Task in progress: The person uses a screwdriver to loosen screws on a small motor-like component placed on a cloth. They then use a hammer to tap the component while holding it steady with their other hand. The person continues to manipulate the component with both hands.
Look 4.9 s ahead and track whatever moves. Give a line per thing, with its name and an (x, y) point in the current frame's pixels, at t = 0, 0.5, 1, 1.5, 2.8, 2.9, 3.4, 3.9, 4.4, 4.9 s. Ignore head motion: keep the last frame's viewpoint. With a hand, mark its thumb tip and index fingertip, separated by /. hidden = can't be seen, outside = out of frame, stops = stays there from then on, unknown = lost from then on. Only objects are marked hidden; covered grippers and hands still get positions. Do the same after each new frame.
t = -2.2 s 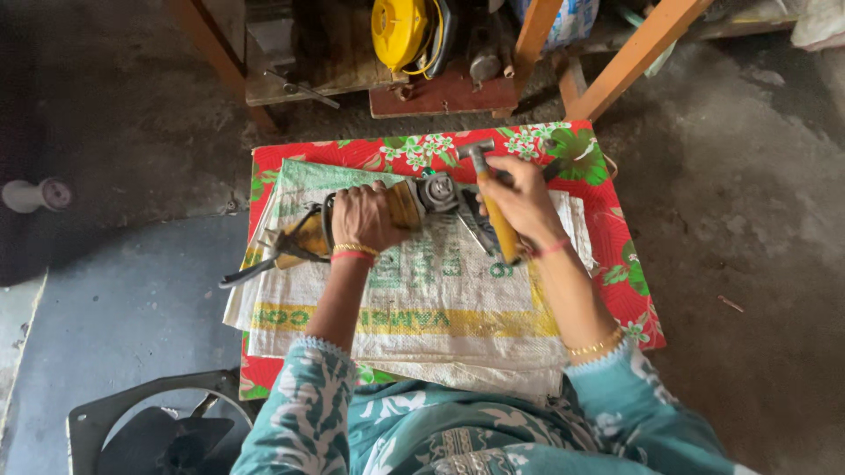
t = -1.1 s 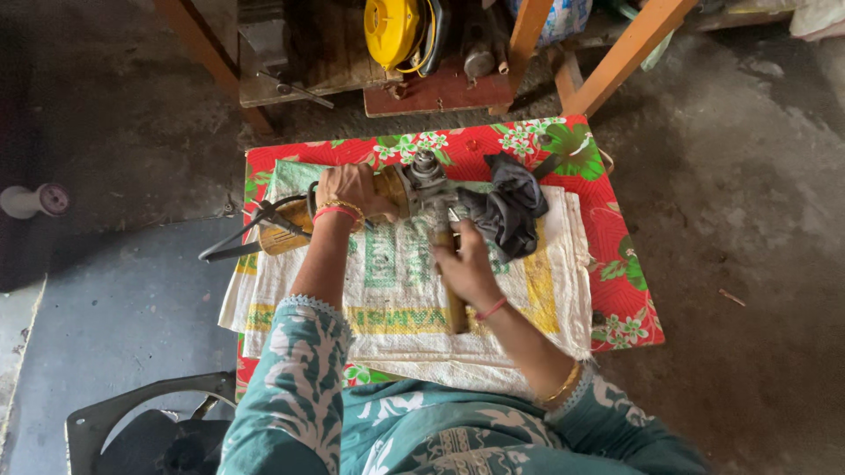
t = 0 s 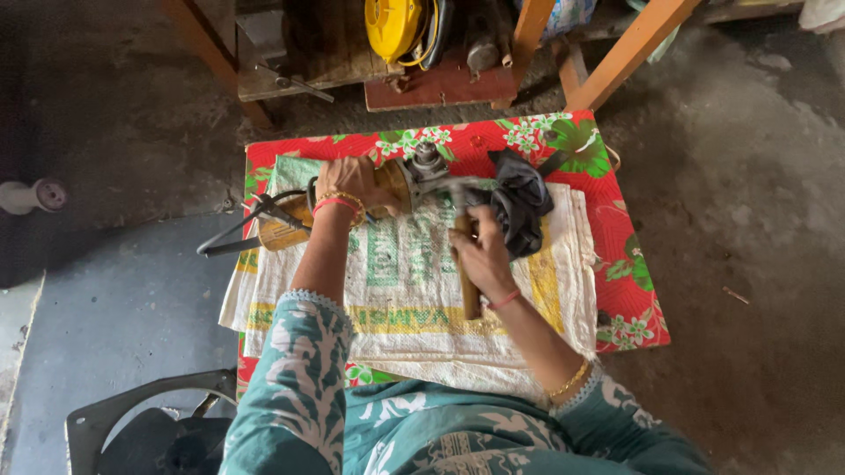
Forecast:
hammer with wooden handle: (465, 248) (447, 260) (447, 262) (476, 236) (484, 217) (484, 216) (504, 226) (492, 241) stops
right hand: (447, 229)/(455, 217) (433, 243)/(438, 233) (429, 244)/(436, 237) (461, 220)/(476, 200) (473, 206)/(470, 189) (474, 204)/(472, 187) (485, 210)/(495, 193) (451, 155)/(432, 129) (486, 176)/(473, 157) (433, 177)/(454, 129)

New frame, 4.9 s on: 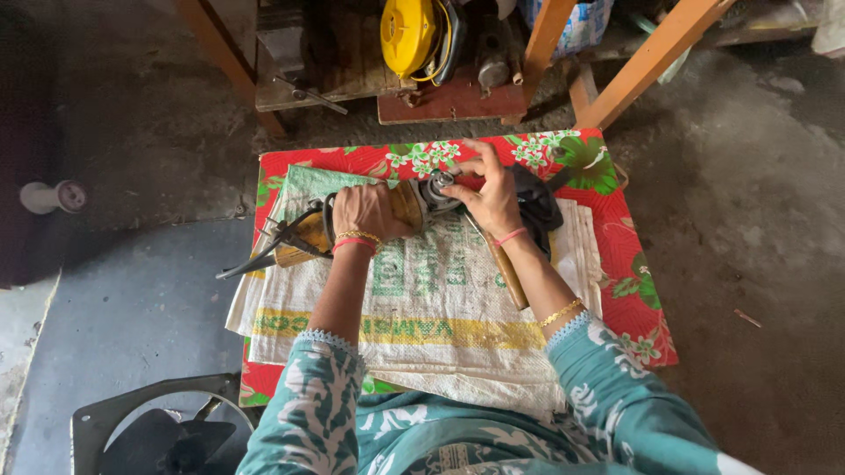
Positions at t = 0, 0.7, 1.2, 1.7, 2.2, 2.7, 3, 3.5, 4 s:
right hand: (441, 190)/(463, 144) (432, 194)/(437, 171) (432, 194)/(434, 171) (433, 192)/(442, 171) (437, 193)/(440, 172) (439, 194)/(428, 177) (433, 191)/(441, 172) (423, 186)/(445, 169) (441, 199)/(422, 194)

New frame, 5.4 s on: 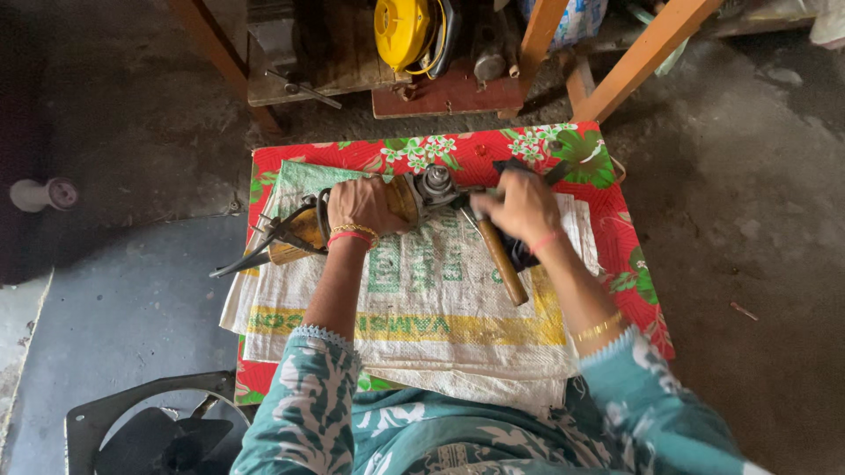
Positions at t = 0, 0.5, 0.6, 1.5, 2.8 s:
hammer with wooden handle: (495, 247) (500, 232) (518, 229) (481, 241) (481, 241)
right hand: (471, 202)/(501, 199) (485, 234)/(487, 216) (508, 222)/(492, 213) (507, 221)/(496, 226) (514, 215)/(499, 217)

